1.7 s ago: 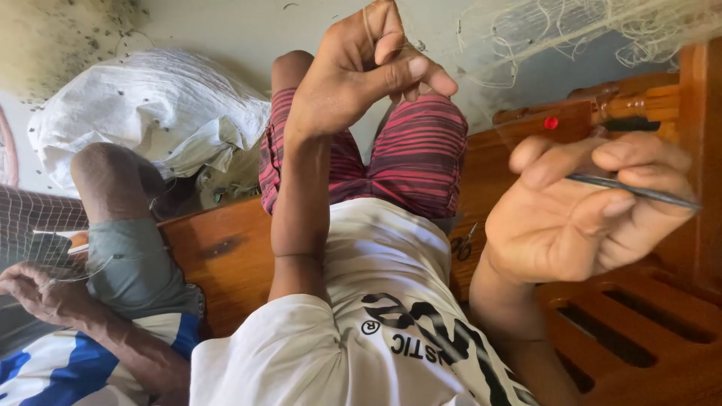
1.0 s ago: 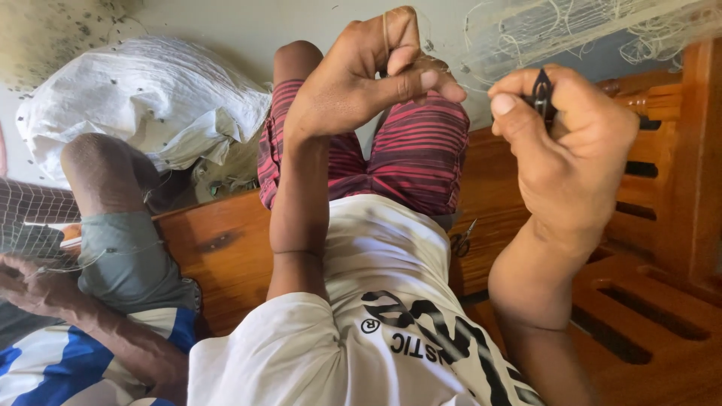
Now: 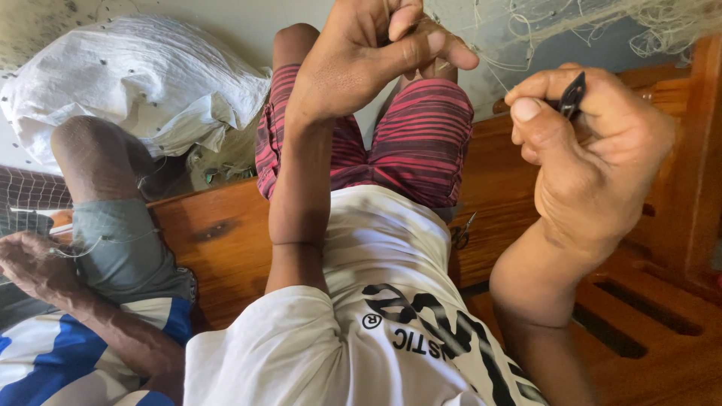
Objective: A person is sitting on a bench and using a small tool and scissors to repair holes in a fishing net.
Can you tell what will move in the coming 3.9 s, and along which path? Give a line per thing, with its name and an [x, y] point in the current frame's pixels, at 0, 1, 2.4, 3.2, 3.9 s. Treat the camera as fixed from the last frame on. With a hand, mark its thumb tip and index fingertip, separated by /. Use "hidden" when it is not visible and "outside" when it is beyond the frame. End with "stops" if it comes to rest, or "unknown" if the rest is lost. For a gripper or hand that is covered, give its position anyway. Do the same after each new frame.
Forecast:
dark netting needle: [571, 97] [665, 41] [671, 43] [450, 165] [449, 159]
pale nylon fishing net: [564, 20] [530, 31] [522, 33] [573, 26] [574, 24]
left hand: [445, 34]/[393, 41] [441, 53]/[391, 51] [440, 72]/[395, 62] [435, 81]/[385, 66] [437, 38]/[383, 55]
right hand: [525, 97]/[515, 94] [594, 49]/[586, 49] [612, 55]/[605, 58] [420, 151]/[408, 137] [477, 131]/[473, 106]

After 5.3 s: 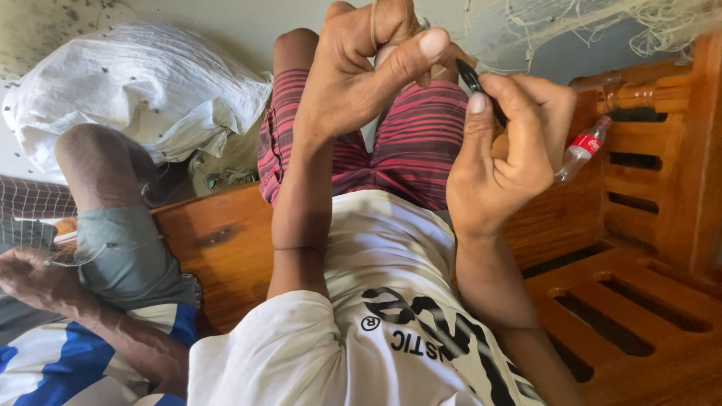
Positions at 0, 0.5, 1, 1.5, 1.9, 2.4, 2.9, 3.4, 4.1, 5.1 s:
dark netting needle: [474, 83] [453, 84] [428, 72] [412, 168] [475, 197] [401, 186] [441, 144] [493, 89] [440, 108] [536, 151]
pale nylon fishing net: [564, 20] [547, 25] [560, 26] [563, 23] [571, 24] [578, 26] [573, 25] [565, 26] [565, 30] [584, 23]
left hand: [439, 38]/[403, 78] [437, 42]/[384, 73] [438, 50]/[376, 70] [433, 46]/[377, 75] [424, 50]/[367, 68] [426, 75]/[365, 67] [438, 67]/[364, 67] [439, 72]/[371, 79] [452, 86]/[386, 79] [420, 85]/[375, 72]
right hand: [487, 92]/[483, 74] [477, 95]/[470, 82] [440, 96]/[447, 48] [400, 260]/[396, 203] [499, 193]/[501, 180] [419, 190]/[405, 171] [417, 176]/[405, 155] [502, 80]/[481, 75] [458, 114]/[461, 89] [506, 137]/[518, 108]

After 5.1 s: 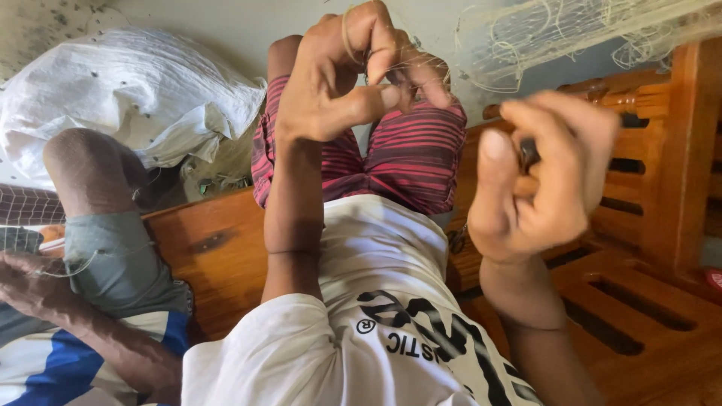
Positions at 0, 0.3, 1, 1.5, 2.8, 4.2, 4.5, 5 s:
dark netting needle: [527, 152] [482, 161] [540, 168] [468, 190] [533, 212] [495, 130] [485, 66] [499, 108]
pale nylon fishing net: [570, 32] [569, 30] [563, 32] [554, 32] [608, 21] outside outside outside
left hand: [414, 89]/[370, 77] [434, 92]/[371, 73] [438, 94]/[364, 71] [438, 97]/[365, 73] [463, 88]/[376, 66] outside outside outside
right hand: [498, 139]/[508, 112] [455, 143]/[454, 136] [500, 152]/[500, 144] [437, 175]/[434, 169] [498, 206]/[496, 196] [502, 142]/[483, 120] [489, 89]/[490, 75] [497, 126]/[498, 107]

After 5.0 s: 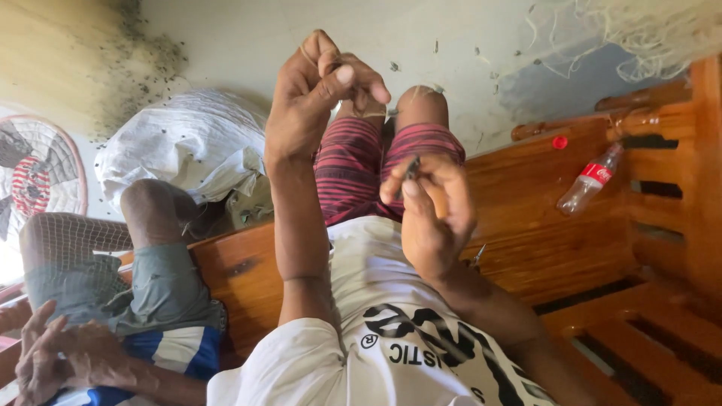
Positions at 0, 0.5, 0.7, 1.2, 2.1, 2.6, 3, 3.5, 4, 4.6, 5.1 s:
dark netting needle: [412, 169] [487, 357] [428, 362] [412, 269] [387, 123] [396, 120] [392, 125] [397, 149] [381, 165] hidden hidden
pale nylon fishing net: [643, 28] [518, 17] [513, 31] [505, 30] [467, 37] [489, 49] [486, 56] [482, 73] [499, 77] [514, 74] [506, 81]
left hand: [350, 70]/[323, 77] [321, 115]/[296, 113] [311, 114]/[289, 114] [310, 102]/[292, 106] [308, 116]/[281, 116] [319, 120]/[292, 120] [320, 123]/[295, 120] [325, 137]/[297, 131] [333, 151]/[310, 141] [319, 180]/[306, 134] [352, 142]/[298, 131]
right hand: [410, 184]/[413, 168] [459, 343]/[445, 357] [419, 365]/[411, 371] [432, 162]/[438, 146] [395, 102]/[385, 112] [402, 108]/[395, 110] [407, 120]/[398, 117] [436, 140]/[396, 146] [357, 156]/[355, 154] [250, 258]/[240, 256] [347, 255]/[344, 254]

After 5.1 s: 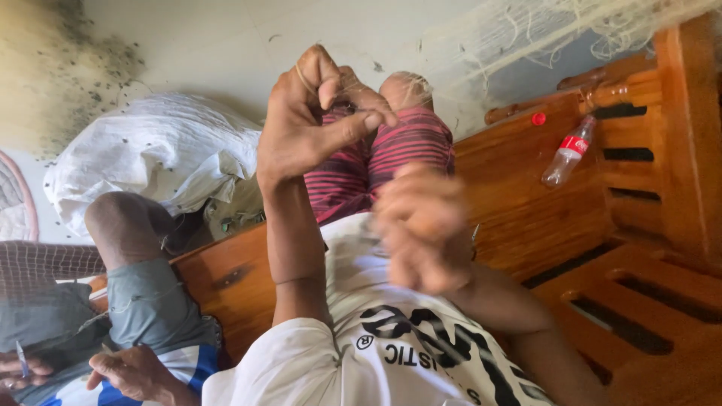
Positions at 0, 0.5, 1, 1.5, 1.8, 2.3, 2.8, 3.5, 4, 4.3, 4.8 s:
dark netting needle: hidden [442, 128] [479, 138] [520, 149] [476, 171] [447, 209] [427, 213] [503, 168] [460, 145] [436, 128] [429, 129]
pale nylon fishing net: [558, 28] [517, 47] [511, 50] [522, 50] [520, 62] [524, 89] [519, 94] [502, 81] [484, 74] [478, 74] [467, 81]
left hand: [381, 115]/[322, 107] [393, 119]/[338, 110] [399, 120]/[347, 110] [394, 106]/[347, 104] [399, 124]/[355, 115] [398, 158]/[355, 148] [386, 178]/[350, 169] [378, 157]/[322, 159] [364, 147]/[296, 140] [368, 148]/[294, 136] [363, 154]/[299, 140]
right hand: [389, 238]/[379, 238] [434, 127]/[440, 110] [408, 155]/[413, 134] [489, 138]/[491, 126] [443, 155]/[444, 148] [424, 195]/[421, 185] [404, 200]/[402, 190] [469, 176]/[466, 171] [428, 150]/[415, 139] [399, 130]/[398, 129] [394, 134]/[390, 136]

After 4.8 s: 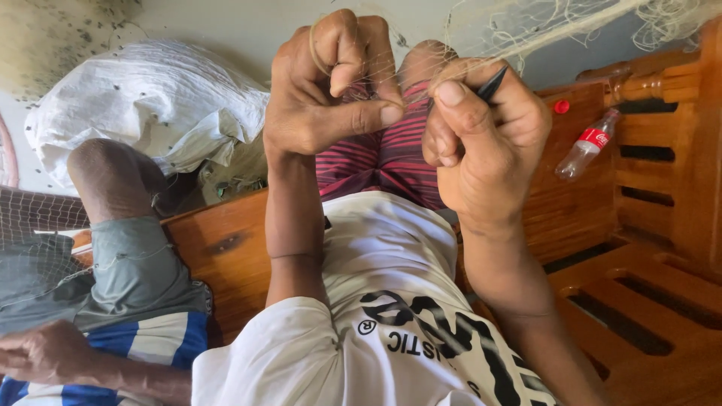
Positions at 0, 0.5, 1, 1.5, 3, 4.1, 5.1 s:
dark netting needle: [489, 87] [476, 97] [474, 105] [475, 100] [505, 170] hidden [595, 83]
pale nylon fishing net: [553, 27] [551, 32] [560, 31] [560, 28] outside outside outside
left hand: [407, 111]/[335, 85] [410, 117]/[340, 89] [408, 117]/[336, 89] [408, 120]/[331, 94] [449, 65]/[377, 37] [415, 132]/[339, 105] [532, 23]/[539, 50]
right hand: [447, 90]/[439, 93] [441, 100]/[433, 95] [442, 103]/[438, 115] [447, 105]/[435, 106] [466, 150]/[458, 137] [420, 204]/[419, 167] [572, 68]/[567, 71]

